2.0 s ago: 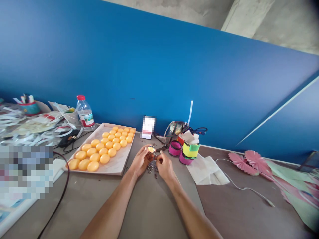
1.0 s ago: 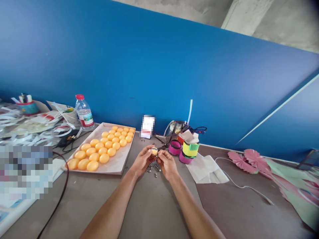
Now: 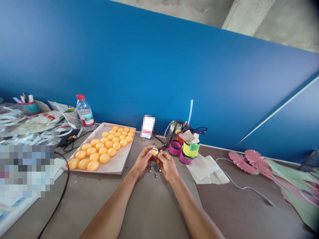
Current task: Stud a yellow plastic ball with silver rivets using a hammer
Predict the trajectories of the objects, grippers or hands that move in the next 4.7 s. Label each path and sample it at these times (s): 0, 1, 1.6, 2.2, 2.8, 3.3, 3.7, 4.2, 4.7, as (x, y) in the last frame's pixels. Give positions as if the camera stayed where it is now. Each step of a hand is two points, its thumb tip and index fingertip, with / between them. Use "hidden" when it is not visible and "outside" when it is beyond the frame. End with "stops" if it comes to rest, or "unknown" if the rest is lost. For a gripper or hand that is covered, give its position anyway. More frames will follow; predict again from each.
yellow plastic ball with silver studs: (155, 153) (149, 148) (146, 147) (143, 147) (143, 148) (145, 147) stops
wooden-handled hammer: (162, 152) (162, 152) (164, 155) (157, 151) (155, 152) (163, 149) (164, 155) stops
left hand: (153, 152)/(154, 148) (146, 147)/(149, 143) (142, 145)/(147, 145) (140, 145)/(144, 145) (140, 144)/(145, 145) (141, 144)/(146, 145) (140, 145)/(146, 144) (142, 145)/(146, 144) (143, 145)/(147, 144)
right hand: (158, 154)/(160, 157) (163, 155)/(162, 152) (166, 158)/(164, 157) (160, 156)/(158, 159) (159, 156)/(158, 159) (166, 153)/(164, 154) (168, 159)/(167, 159) (158, 162)/(157, 158) (154, 165)/(152, 167)

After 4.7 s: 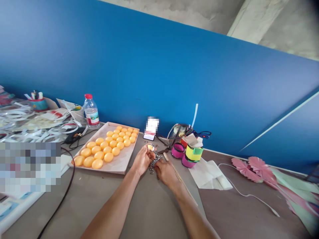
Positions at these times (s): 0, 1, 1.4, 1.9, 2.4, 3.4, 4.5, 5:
yellow plastic ball with silver studs: (151, 148) (155, 150) (158, 152) (159, 152) (159, 152) (159, 153) (156, 151) (156, 150)
left hand: (147, 146)/(151, 145) (153, 150)/(154, 146) (155, 152)/(156, 148) (156, 153)/(157, 148) (156, 153)/(157, 148) (156, 154)/(157, 149) (153, 149)/(155, 147) (152, 149)/(155, 147)
right hand: (157, 166)/(155, 169) (162, 157)/(163, 157) (162, 156)/(164, 157) (163, 156)/(164, 157) (162, 156)/(164, 158) (161, 157)/(163, 159) (159, 165)/(156, 166) (159, 162)/(158, 163)

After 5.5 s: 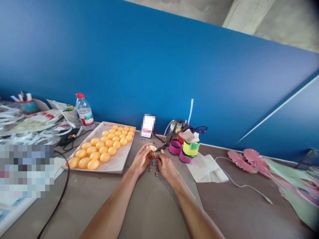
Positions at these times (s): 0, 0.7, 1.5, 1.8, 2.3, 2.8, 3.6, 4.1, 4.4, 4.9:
silver rivet: (157, 157) (159, 151) (160, 152) (160, 152) hidden hidden hidden hidden hidden hidden
left hand: (150, 147)/(152, 145) (154, 151)/(154, 146) (155, 153)/(155, 147) (156, 153)/(155, 148) (153, 150)/(153, 146) stops
right hand: (158, 159)/(155, 161) (161, 153)/(161, 153) (160, 153)/(162, 154) (160, 153)/(162, 155) (161, 154)/(161, 154) (156, 164)/(153, 165) (161, 153)/(162, 152) (161, 153)/(161, 153) stops

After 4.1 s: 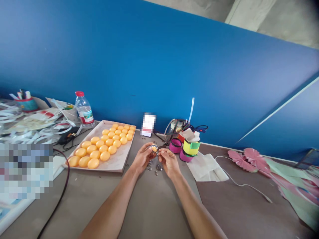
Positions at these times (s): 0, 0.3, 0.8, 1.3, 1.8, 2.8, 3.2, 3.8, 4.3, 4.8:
yellow plastic ball with silver studs: (154, 149) (155, 149) (155, 150) (156, 150) (156, 151) (148, 146) (146, 146) stops
wooden-handled hammer: hidden hidden hidden hidden hidden (165, 147) (159, 148) (157, 150) (160, 147) (156, 150)
left hand: (153, 149)/(153, 144) (153, 149)/(154, 145) (154, 150)/(154, 145) (155, 150)/(155, 146) (155, 151)/(155, 147) (143, 142)/(148, 144) (143, 142)/(147, 144) (145, 144)/(147, 143) (142, 143)/(147, 144) (142, 142)/(146, 145)
right hand: (161, 152)/(161, 152) (160, 153)/(160, 153) (159, 153)/(160, 154) (159, 153)/(161, 154) (159, 152)/(161, 154) (168, 151)/(166, 155) (164, 153)/(164, 159) (162, 154)/(162, 159) stops

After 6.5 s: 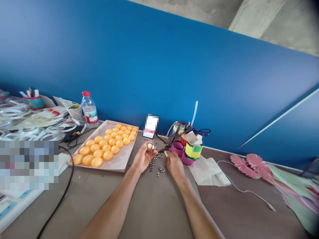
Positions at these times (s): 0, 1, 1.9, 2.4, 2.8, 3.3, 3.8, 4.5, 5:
yellow plastic ball with silver studs: (151, 147) (154, 148) (154, 148) (156, 149) (158, 151) (159, 151) stops
left hand: (147, 144)/(151, 142) (150, 146)/(154, 143) (152, 147)/(153, 144) (155, 151)/(156, 146) (157, 152)/(157, 146) (158, 153)/(159, 147) (159, 153)/(160, 148) stops
right hand: (169, 158)/(166, 152) (165, 160)/(163, 160) (164, 155)/(164, 154) (163, 155)/(164, 154) (163, 154)/(163, 154) (163, 154)/(164, 154) stops

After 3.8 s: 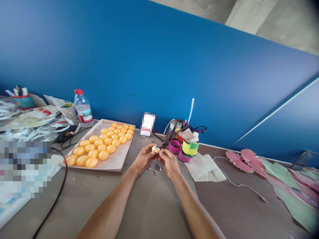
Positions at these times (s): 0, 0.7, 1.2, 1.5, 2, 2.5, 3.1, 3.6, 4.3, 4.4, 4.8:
silver rivet: hidden hidden hidden hidden hidden (159, 158) (159, 151) stops
left hand: (156, 152)/(156, 146) (156, 153)/(156, 148) (157, 153)/(157, 148) (153, 150)/(154, 144) (151, 149)/(151, 143) (151, 149)/(151, 143) (155, 151)/(155, 145) (156, 153)/(156, 146) stops
right hand: (160, 153)/(160, 153) (159, 154)/(162, 154) (159, 153)/(162, 155) (160, 154)/(160, 152) (159, 166)/(155, 166) (161, 160)/(159, 160) (161, 153)/(161, 151) (161, 153)/(160, 152) (161, 154)/(163, 154) stops

